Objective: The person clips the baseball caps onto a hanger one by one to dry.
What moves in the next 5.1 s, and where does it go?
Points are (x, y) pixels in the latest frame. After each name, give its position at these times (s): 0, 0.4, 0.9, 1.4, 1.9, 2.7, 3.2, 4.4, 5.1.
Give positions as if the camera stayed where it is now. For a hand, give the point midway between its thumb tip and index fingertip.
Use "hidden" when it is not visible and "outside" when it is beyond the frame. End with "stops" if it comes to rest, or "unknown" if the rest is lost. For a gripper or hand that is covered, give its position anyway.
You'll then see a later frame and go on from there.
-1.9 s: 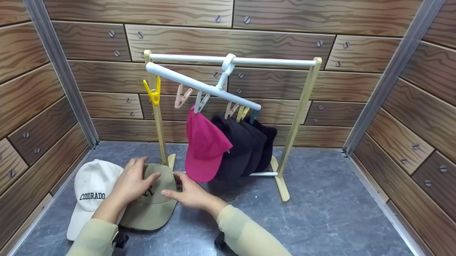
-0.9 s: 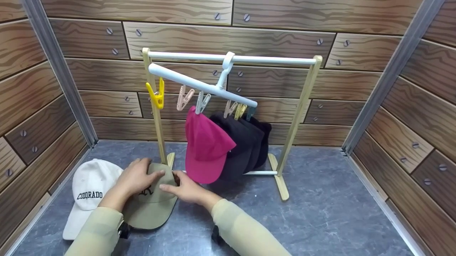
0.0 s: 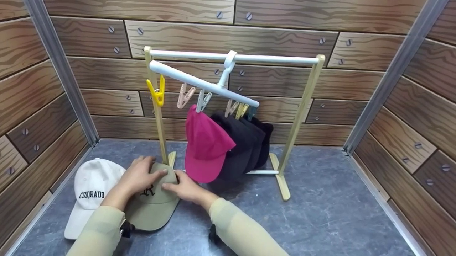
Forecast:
khaki baseball cap with black R: (154, 197) (158, 198) (160, 200) (163, 200) (164, 200) (165, 201) (166, 201) (157, 204) (150, 203)
left hand: (171, 166) (172, 166) (171, 168) (169, 169) (166, 168) (165, 167) (167, 166) (160, 165) (153, 163)
right hand: (173, 182) (176, 183) (180, 184) (183, 184) (183, 182) (187, 178) (193, 178) (189, 184) (175, 187)

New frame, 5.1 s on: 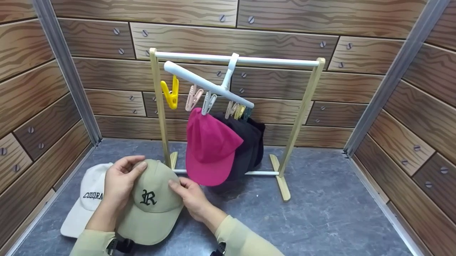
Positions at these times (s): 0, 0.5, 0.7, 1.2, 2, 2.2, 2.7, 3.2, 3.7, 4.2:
khaki baseball cap with black R: (152, 202) (153, 201) (154, 201) (155, 198) (161, 188) (163, 185) (165, 178) (168, 171) (172, 166) (175, 164)
left hand: (155, 163) (157, 162) (158, 162) (157, 159) (158, 152) (160, 149) (162, 142) (163, 135) (168, 131) (172, 131)
right hand: (176, 186) (181, 183) (183, 183) (183, 181) (185, 169) (185, 165) (185, 155) (187, 148) (189, 142) (192, 140)

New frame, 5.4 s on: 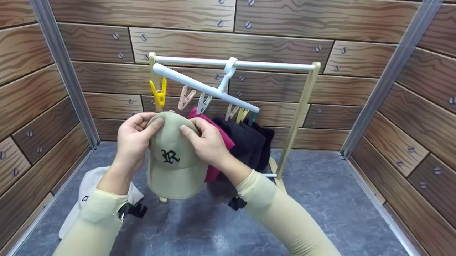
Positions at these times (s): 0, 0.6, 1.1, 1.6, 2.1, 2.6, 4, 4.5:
khaki baseball cap with black R: (176, 156) (177, 154) (176, 153) (177, 154) (177, 155) (178, 155) (184, 158) (186, 158)
pale pink clothespin: (186, 98) (186, 98) (184, 96) (184, 96) (182, 98) (183, 100) (185, 107) (186, 108)
right hand: (190, 131) (188, 114) (189, 104) (185, 104) (188, 102) (191, 104) (196, 108) (197, 109)

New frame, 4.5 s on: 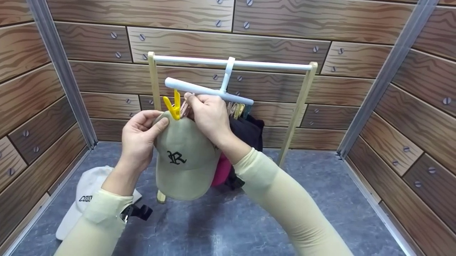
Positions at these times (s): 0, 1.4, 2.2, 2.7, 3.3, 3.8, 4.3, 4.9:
khaki baseball cap with black R: (185, 157) (190, 154) (192, 156) (200, 160) (209, 161) (210, 162) (211, 159) (206, 154)
white plastic clip hanger: (215, 93) (217, 93) (217, 95) (220, 98) (223, 99) (224, 99) (223, 99) (220, 98)
pale pink clothespin: (185, 107) (186, 108) (192, 110) (201, 115) (193, 112) stops
left hand: (175, 121) (178, 120) (182, 124) (187, 133) (192, 145) (191, 153) (194, 162) (193, 169)
right hand: (195, 109) (202, 111) (200, 116) (206, 123) (219, 131) (230, 142) (240, 152) (238, 164)

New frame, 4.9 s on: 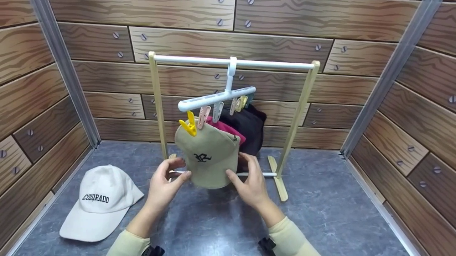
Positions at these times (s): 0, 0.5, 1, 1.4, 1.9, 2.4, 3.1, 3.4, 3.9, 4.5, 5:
khaki baseball cap with black R: (207, 154) (201, 150) (201, 147) (201, 147) (198, 142) stops
left hand: (195, 168) (193, 170) (191, 170) (189, 170) (184, 170) (174, 167) (154, 164) (144, 163) (128, 162) (116, 165) (111, 169)
right hand: (240, 164) (233, 174) (229, 181) (226, 184) (221, 188) (215, 191) (207, 197) (201, 199) (192, 200) (182, 198) (170, 199)

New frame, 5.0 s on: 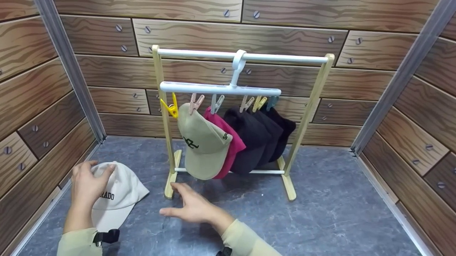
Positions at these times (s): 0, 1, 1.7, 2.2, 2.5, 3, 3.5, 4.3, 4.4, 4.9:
white COLORADO baseball cap: (111, 197) (113, 195) (113, 197) (116, 200) (119, 203) (121, 204) (123, 204) (129, 200) (131, 199) (134, 199)
left hand: (116, 165) (114, 169) (114, 171) (119, 174) (123, 174) (125, 175) (127, 175) (134, 170) (136, 170) (141, 168)
right hand: (175, 197) (157, 199) (148, 195) (146, 194) (148, 192) (148, 192) (151, 191) (154, 189) (155, 188) (158, 188)

